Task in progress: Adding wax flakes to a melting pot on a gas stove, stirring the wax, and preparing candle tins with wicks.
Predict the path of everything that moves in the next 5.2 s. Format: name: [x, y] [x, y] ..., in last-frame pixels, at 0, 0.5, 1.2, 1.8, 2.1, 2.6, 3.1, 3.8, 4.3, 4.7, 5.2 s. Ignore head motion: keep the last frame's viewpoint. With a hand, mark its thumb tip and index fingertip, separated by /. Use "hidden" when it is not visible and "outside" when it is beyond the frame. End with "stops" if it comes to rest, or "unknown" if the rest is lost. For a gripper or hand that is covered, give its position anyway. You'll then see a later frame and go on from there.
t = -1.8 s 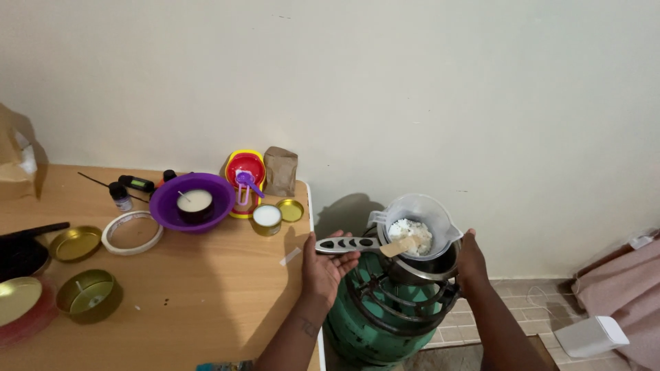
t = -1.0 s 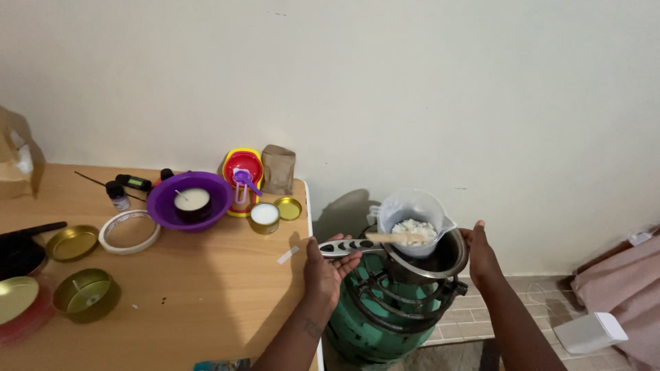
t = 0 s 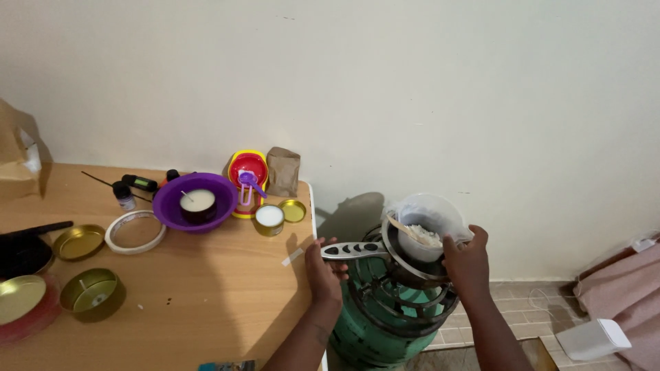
clear plastic measuring jug: [428, 227] [432, 229] [433, 241] [428, 241] stops
wooden stirring stick: [405, 230] [405, 230] [405, 230] [405, 230] [405, 230] [439, 232] [445, 202] [465, 216] [464, 224] [458, 232] [460, 230]
left hand: [317, 245]/[324, 239] [325, 249]/[301, 243] [409, 264]/[390, 234] [398, 264]/[398, 272] [395, 260]/[397, 274] [393, 256]/[393, 267] [388, 256]/[391, 270] [390, 257]/[391, 273] [389, 257]/[388, 270] stops
right hand: [449, 234]/[469, 227] [469, 242]/[473, 232] [478, 234]/[475, 224] [472, 235]/[466, 228] [467, 263]/[463, 256] [420, 272]/[423, 258] [470, 231]/[460, 229] [468, 244]/[459, 246] [454, 244]/[447, 248] [457, 259]/[445, 263] [461, 261]/[449, 264]

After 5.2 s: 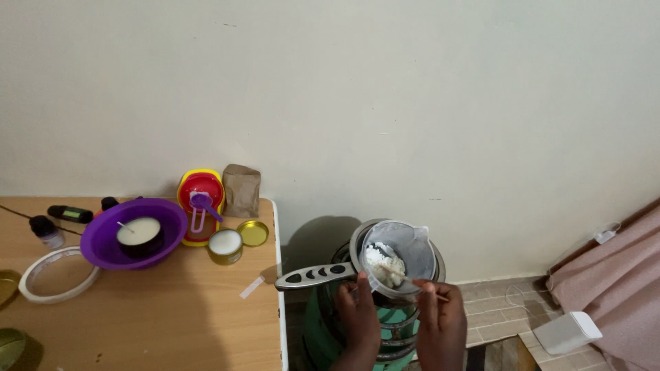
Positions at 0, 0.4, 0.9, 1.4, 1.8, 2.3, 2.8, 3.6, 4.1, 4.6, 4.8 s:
wooden stirring stick: [411, 280] [397, 268] [423, 265] [411, 275] [407, 261] [422, 255] [419, 270] [392, 264] [404, 265] [394, 279] [389, 275]
right hand: [431, 283]/[420, 285] [411, 264]/[404, 267] [444, 255]/[432, 264] [423, 263]/[420, 272] [419, 260]/[416, 263] [445, 259]/[438, 254] [447, 268]/[440, 272] [410, 275]/[401, 268] [433, 260]/[418, 256] [407, 274]/[394, 272] [401, 270]/[388, 268]

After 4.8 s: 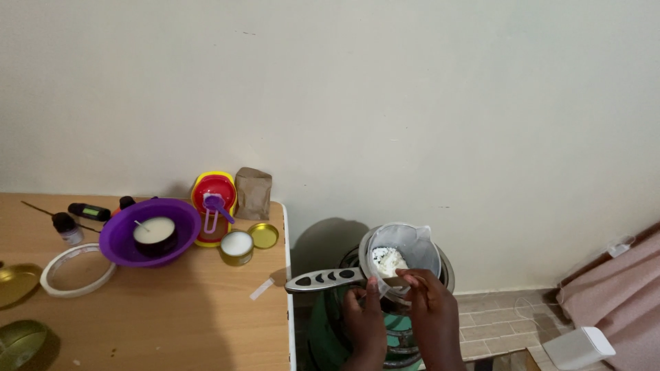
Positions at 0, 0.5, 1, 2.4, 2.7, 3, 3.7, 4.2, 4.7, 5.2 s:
wooden stirring stick: [398, 281] [403, 264] [410, 284] [414, 276] [405, 277] [416, 299] [428, 286] [417, 267] [406, 284] [449, 294]
right hand: [411, 276]/[398, 274] [417, 268]/[408, 260] [428, 267]/[416, 278] [423, 277]/[427, 270] [423, 282]/[416, 275] [418, 292]/[408, 292] [435, 298]/[429, 292] [425, 265]/[418, 265] [416, 277]/[404, 281] [492, 284]/[484, 296]

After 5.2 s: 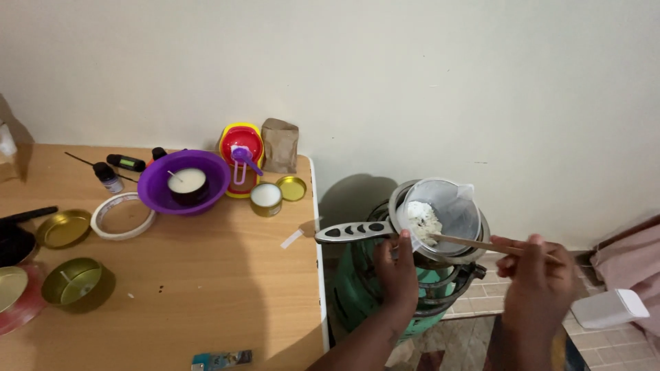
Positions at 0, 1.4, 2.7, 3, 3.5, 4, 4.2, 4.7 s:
wooden stirring stick: [485, 245] [447, 227] [441, 218] [445, 231] [447, 243] [433, 237] [435, 228] [448, 234]
right hand: [535, 237]/[525, 249] [459, 216]/[453, 225] [449, 209]/[443, 219] [460, 219]/[455, 231] [479, 228]/[458, 242] [444, 227]/[433, 234] [448, 223]/[438, 227] [476, 207]/[456, 225]

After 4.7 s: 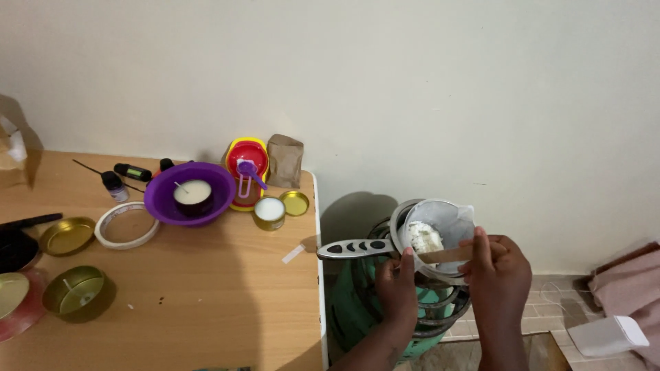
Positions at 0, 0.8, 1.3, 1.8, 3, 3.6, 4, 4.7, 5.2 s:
wooden stirring stick: [452, 255] [449, 254] [444, 248] [432, 265] stops
left hand: [406, 252]/[408, 271] [405, 252]/[409, 268] [404, 251]/[407, 262] [404, 256]/[392, 264] outside outside outside outside outside
right hand: [479, 229]/[460, 245] [455, 246]/[447, 249] [472, 254]/[458, 251] [461, 317]/[475, 293] outside/[297, 341] outside outside outside outside

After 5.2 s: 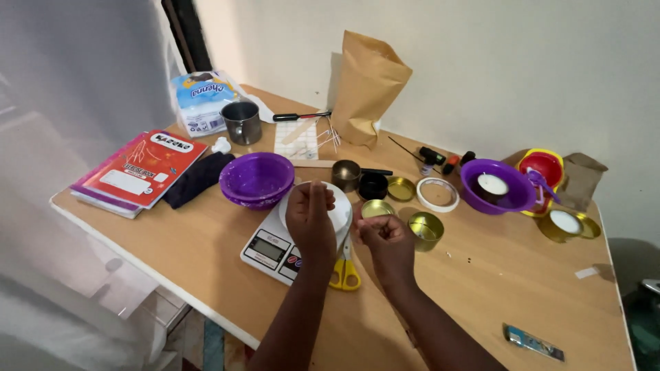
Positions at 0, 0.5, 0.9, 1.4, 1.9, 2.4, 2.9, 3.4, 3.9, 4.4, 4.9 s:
long black and red lighter: [300, 115] [300, 115] [300, 115] [299, 117] [300, 115] [315, 70] [363, 97] [563, 273] [565, 276] [550, 280] [539, 277]
left hand: [315, 184]/[325, 192] [324, 114]/[323, 112] [303, 105]/[299, 103] [313, 117]/[305, 111] [315, 120]/[311, 115] [313, 75]/[315, 77] [375, 108]/[380, 103] [570, 257]/[565, 266] [553, 263]/[545, 278] [562, 299]/[561, 282] [540, 278]/[537, 277]
right hand: [361, 222]/[364, 226] [346, 229]/[347, 227] [340, 232]/[340, 230] [333, 241]/[334, 244] [337, 243]/[335, 243] [336, 233]/[338, 239] [375, 257]/[377, 263] [611, 350]/[641, 343] [612, 322]/[604, 303] [606, 321]/[597, 294] [600, 316]/[591, 295]

